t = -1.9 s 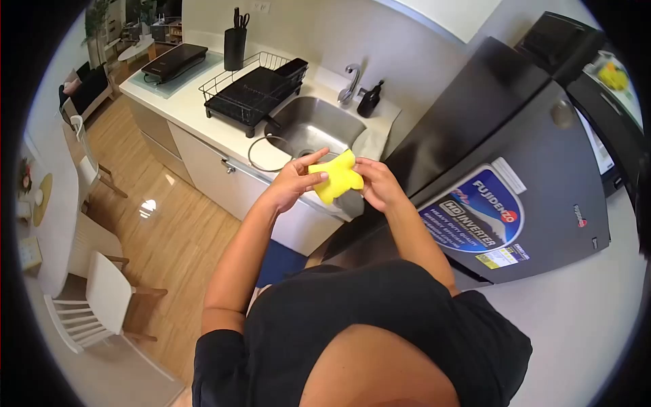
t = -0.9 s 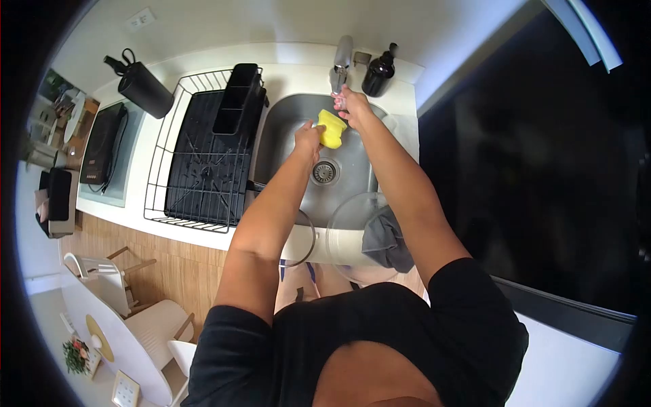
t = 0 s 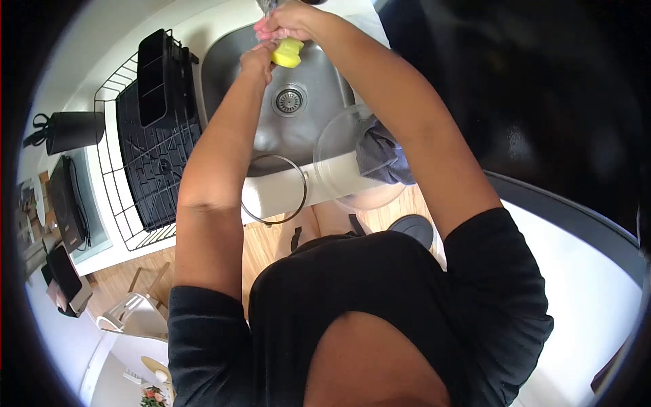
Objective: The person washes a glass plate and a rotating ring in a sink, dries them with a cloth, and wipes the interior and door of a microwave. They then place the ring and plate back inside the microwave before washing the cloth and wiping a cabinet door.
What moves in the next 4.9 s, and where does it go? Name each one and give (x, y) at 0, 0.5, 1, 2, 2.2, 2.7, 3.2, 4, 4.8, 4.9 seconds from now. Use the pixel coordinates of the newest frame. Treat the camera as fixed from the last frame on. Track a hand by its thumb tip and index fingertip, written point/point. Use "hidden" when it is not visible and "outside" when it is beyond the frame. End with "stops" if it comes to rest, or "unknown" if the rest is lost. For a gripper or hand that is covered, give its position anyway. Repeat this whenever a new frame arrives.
yellow sponge: (287, 53) (282, 47) (299, 47) (390, 141) (348, 96) (272, 90) (270, 99) (266, 56) (262, 45) (262, 46)
round glass plate: (361, 158) (361, 158) (361, 158) (295, 107) (274, 80) (271, 79) (277, 95) (275, 80) (285, 76) (291, 79)
left hand: (276, 42)/(276, 41) (271, 45)/(279, 39) (293, 72)/(286, 67) (251, 74)/(254, 58) (232, 64)/(225, 52) (236, 80)/(226, 73) (239, 83)/(228, 78) (259, 65)/(262, 62) (256, 49)/(263, 47) (257, 55)/(261, 52)
right hand: (255, 21)/(253, 25) (283, 27)/(276, 37) (294, 35)/(299, 33) (397, 133)/(393, 121) (354, 91)/(354, 70) (278, 90)/(281, 72) (270, 106)/(271, 82) (265, 64)/(270, 43) (264, 48)/(266, 39) (262, 47)/(263, 46)

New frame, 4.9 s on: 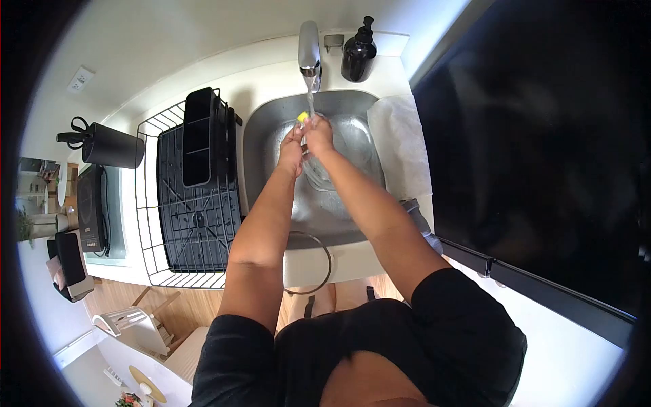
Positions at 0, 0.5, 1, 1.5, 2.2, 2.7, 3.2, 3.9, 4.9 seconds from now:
yellow sponge: (303, 118) (300, 126) (299, 115) (309, 152) (322, 198) (336, 165) (348, 24) hidden (334, 48)
round glass plate: (328, 155) (325, 154) (321, 144) (328, 145) (332, 138) (305, 153) (322, 137) (318, 133) (325, 155)
left hand: (298, 128)/(302, 125) (307, 133)/(308, 129) (315, 120)/(314, 121) (322, 119)/(320, 115) (336, 117)/(346, 105) (300, 126)/(313, 115) (319, 118)/(320, 105) (319, 120)/(321, 110) (294, 144)/(293, 135)
right hand: (303, 119)/(304, 117) (292, 123)/(287, 118) (284, 101)/(288, 111) (292, 88)/(303, 108) (308, 199)/(316, 186) (334, 167)/(333, 158) (359, 27)/(368, 14) (320, 32)/(321, 30) (299, 139)/(286, 146)

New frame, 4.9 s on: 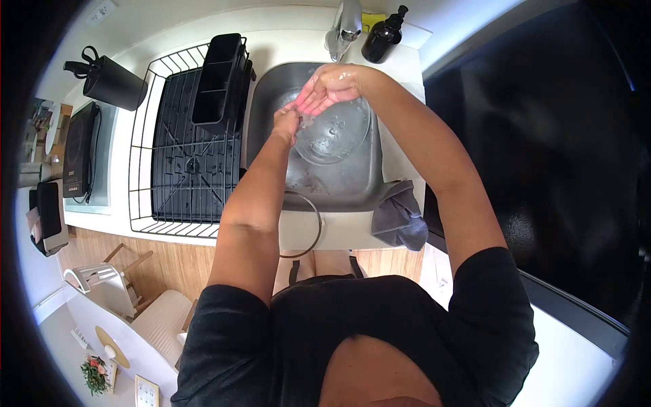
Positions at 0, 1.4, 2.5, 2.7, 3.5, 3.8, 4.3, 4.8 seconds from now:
round glass plate: (331, 124) (338, 133) (332, 123) (320, 127) (317, 122) (332, 115) (338, 146) (343, 125)
left hand: (303, 108)/(303, 99) (311, 99)/(292, 93) (290, 108)/(292, 113) (280, 109)/(281, 111) (276, 109)/(277, 111) (302, 95)/(302, 94) (340, 107)/(342, 108) (355, 95)/(356, 92)
right hand: (315, 100)/(300, 106) (376, 132)/(371, 126) (372, 108)/(365, 106) (362, 122)/(359, 123) (411, 118)/(425, 107) stops

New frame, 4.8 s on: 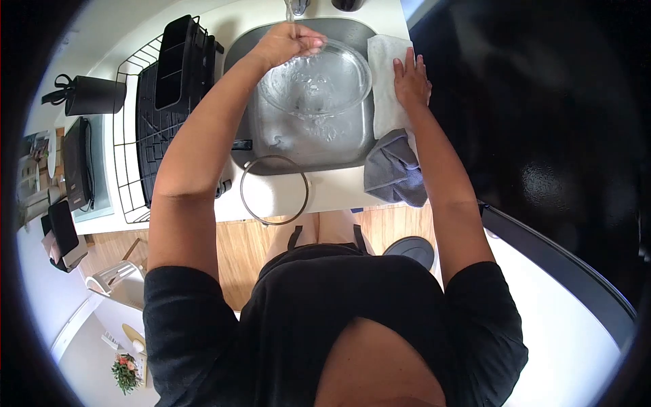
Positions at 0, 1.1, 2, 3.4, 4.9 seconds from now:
round glass plate: (314, 77) (220, 63) (197, 64) (277, 125) (350, 134)
gray cloth: (394, 169) (394, 169) (394, 169) (390, 159) (375, 155)
left hand: (321, 43)/(324, 41) (232, 28)/(238, 11) (219, 18)/(224, 5) (243, 107)/(238, 88) (270, 100)/(266, 83)
right hand: (396, 61)/(412, 50) (309, 49)/(298, 52) (291, 80)/(284, 85) (387, 183)/(392, 167) (372, 106)/(326, 79)

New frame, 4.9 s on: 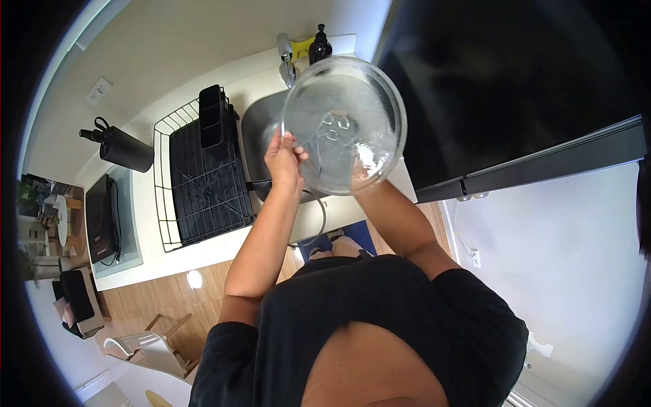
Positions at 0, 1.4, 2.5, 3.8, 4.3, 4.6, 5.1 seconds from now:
round glass plate: (344, 125) (351, 136) (380, 174) (435, 191) stops
gray cloth: (364, 153) (344, 208) (511, 278) (621, 249) hidden hidden hidden
left hand: (289, 133)/(283, 127) (294, 130)/(293, 121) (338, 166)/(326, 154) (608, 253)/(619, 225) unknown
right hand: (352, 115)/(324, 109) (339, 224)/(337, 202) (513, 257)/(509, 249) (597, 229)/(606, 227) unknown

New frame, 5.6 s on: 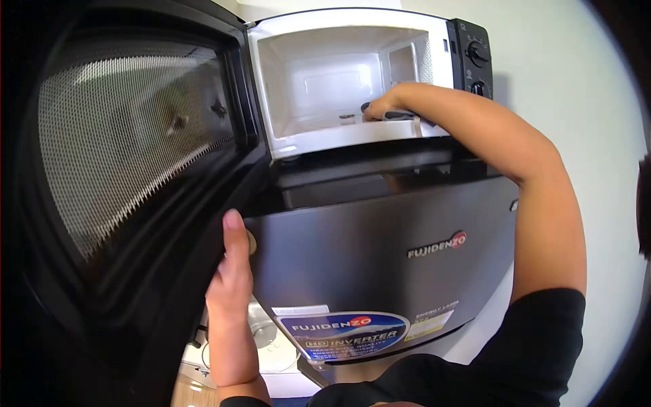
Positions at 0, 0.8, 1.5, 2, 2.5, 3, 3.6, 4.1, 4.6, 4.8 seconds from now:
gray cloth: (387, 112) (293, 118) (289, 121) (292, 115) (294, 105) (282, 95) (282, 94) (279, 87) (391, 45) (377, 38)
left hand: (231, 218)/(214, 199) (241, 214)/(219, 187) (370, 176)/(337, 144) (360, 136)/(322, 161) (363, 148)/(325, 147) (365, 148)/(329, 151) (369, 150)/(336, 127) (367, 152)/(336, 130) stops
right hand: (364, 122)/(370, 129) (292, 125)/(297, 135) (298, 132)/(299, 134) (281, 99)/(276, 102) (275, 109)/(275, 97) (279, 74)/(279, 72) (271, 67)/(274, 56) (274, 61)/(268, 50) (409, 71)/(407, 54) (392, 65)/(387, 48)

